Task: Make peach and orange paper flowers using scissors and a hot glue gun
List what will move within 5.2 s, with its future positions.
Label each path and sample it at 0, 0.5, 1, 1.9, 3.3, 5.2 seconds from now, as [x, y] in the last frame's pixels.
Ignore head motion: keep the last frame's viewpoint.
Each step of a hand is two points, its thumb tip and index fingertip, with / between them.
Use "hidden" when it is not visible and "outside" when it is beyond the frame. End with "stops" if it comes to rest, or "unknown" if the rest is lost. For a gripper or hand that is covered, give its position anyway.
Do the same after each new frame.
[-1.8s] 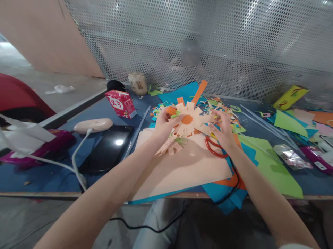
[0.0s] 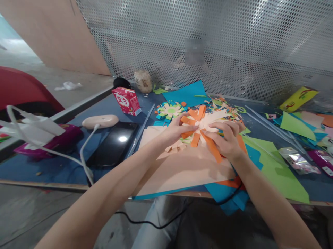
peach and orange paper flower: [202, 124] [199, 124] [190, 116] [191, 116] [203, 123] [188, 111]
left hand: [199, 129]/[193, 115] [197, 126]/[191, 113] [190, 118]/[183, 110] [190, 118]/[182, 110] [200, 128]/[192, 111] [187, 115]/[178, 110]
right hand: [207, 136]/[201, 135] [207, 134]/[200, 135] [209, 128]/[211, 109] [210, 126]/[213, 110] [202, 128]/[209, 117] [225, 125]/[231, 127]

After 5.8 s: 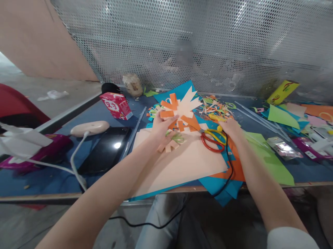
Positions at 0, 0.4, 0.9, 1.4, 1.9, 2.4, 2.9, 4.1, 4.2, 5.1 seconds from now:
peach and orange paper flower: [181, 113] [180, 114] [180, 114] [179, 115] [186, 117] [191, 119] [191, 119] [197, 116] stops
yellow hot glue gun: [219, 120] [220, 107] [218, 119] stops
left hand: [179, 116]/[170, 112] [180, 116]/[172, 113] [180, 115]/[173, 114] [178, 115]/[170, 113] [186, 123]/[178, 115] [191, 127]/[183, 115] [191, 127]/[182, 116] [189, 129]/[194, 123] [189, 129]/[196, 123] [180, 116]/[175, 102]
right hand: [219, 122]/[221, 126] [220, 114]/[221, 118] [217, 120]/[223, 126] [223, 120]/[220, 122] [199, 123]/[199, 127] [192, 128]/[193, 128] [191, 127]/[196, 130] [194, 126]/[196, 126] [194, 126]/[196, 127] [197, 122]/[202, 127]

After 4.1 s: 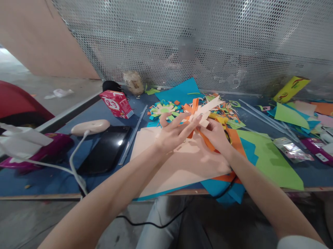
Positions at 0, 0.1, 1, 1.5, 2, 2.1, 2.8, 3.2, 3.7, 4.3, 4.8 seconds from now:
peach and orange paper flower: [200, 115] [200, 114] [199, 116] [200, 115] [200, 115] [200, 115] [206, 112] [210, 111] [213, 108] [209, 107] [196, 113]
left hand: [192, 129]/[197, 122] [191, 128]/[199, 123] [182, 115]/[176, 100] [187, 120]/[184, 104] [192, 125]/[191, 110] [192, 124]/[191, 112] [181, 139]/[192, 128] [182, 137]/[191, 129] [232, 212]/[240, 207] [195, 108]/[190, 109] [194, 117]/[191, 118]
right hand: [197, 125]/[198, 126] [197, 126]/[199, 126] [200, 121]/[205, 127] [201, 121]/[205, 126] [200, 121]/[206, 127] [201, 120]/[207, 127] [206, 117]/[210, 124] [209, 116]/[214, 123] [212, 113]/[214, 119] [212, 115]/[212, 117] [202, 121]/[204, 124]

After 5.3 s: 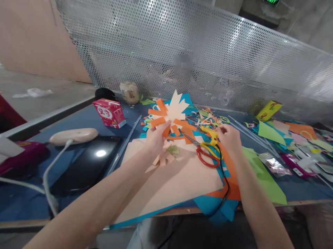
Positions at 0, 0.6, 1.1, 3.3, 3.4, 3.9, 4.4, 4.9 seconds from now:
peach and orange paper flower: [171, 116] [173, 117] [171, 118] [171, 117] [171, 116] [175, 118] [178, 121] [182, 125]
yellow hot glue gun: [211, 133] [219, 120] [207, 126] [204, 129] [207, 128] [209, 135] [206, 136] hidden
left hand: [173, 122]/[168, 122] [173, 122]/[168, 122] [172, 122]/[170, 123] [171, 121]/[166, 126] [171, 121]/[165, 124] [174, 123]/[168, 127] [177, 125]/[171, 126] [179, 128]/[176, 127]
right hand: [218, 129]/[217, 132] [216, 131]/[217, 130] [202, 136]/[201, 137] [198, 134]/[200, 134] [202, 130]/[203, 130] [209, 134]/[206, 136] [209, 136]/[214, 144] [199, 143]/[192, 137]

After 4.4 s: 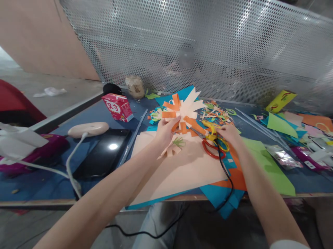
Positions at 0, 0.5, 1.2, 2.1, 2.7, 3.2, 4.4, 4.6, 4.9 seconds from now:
peach and orange paper flower: [183, 113] [188, 117] [190, 117] [189, 118] [191, 118] [192, 119] [193, 123] [194, 124] [194, 126]
yellow hot glue gun: [211, 128] hidden hidden hidden hidden hidden [212, 135] stops
left hand: [182, 117]/[176, 118] [184, 120]/[181, 119] [188, 121]/[184, 122] [189, 122]/[186, 124] [194, 125]/[188, 123] [194, 126]/[188, 122] [189, 124]/[188, 125] [192, 126]/[188, 126] [195, 129]/[185, 128]
right hand: [214, 128]/[219, 136] [205, 135]/[198, 129] [199, 132]/[202, 131] [197, 131]/[203, 132] [197, 131]/[203, 133] [198, 132]/[203, 134] [211, 125]/[212, 116] [208, 128]/[204, 117] [202, 135]/[193, 130]

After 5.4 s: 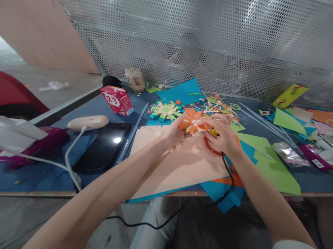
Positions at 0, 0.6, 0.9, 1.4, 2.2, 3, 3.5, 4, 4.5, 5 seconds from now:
peach and orange paper flower: [198, 124] [205, 126] [203, 128] [202, 128] [199, 120] [199, 122] [199, 122] [193, 116] [181, 105] [194, 122]
yellow hot glue gun: [214, 131] [214, 131] [214, 131] [214, 131] [214, 131] [214, 131] [214, 131] [214, 131] [214, 131] [220, 113]
left hand: [191, 110]/[192, 122] [202, 134]/[198, 117] [201, 129]/[196, 130] [200, 129]/[194, 130] [190, 123]/[197, 122] [190, 126]/[197, 124] [197, 125]/[198, 122] [191, 115]/[182, 121] [178, 106]/[167, 112] [192, 118]/[183, 122]
right hand: [205, 128]/[197, 119] [214, 118]/[216, 115] [208, 121]/[211, 116] [212, 117]/[209, 114] [206, 131]/[203, 124] [210, 128]/[203, 126] [212, 120]/[213, 116] [224, 111]/[220, 109] [220, 120]/[224, 129] [220, 121]/[225, 128]

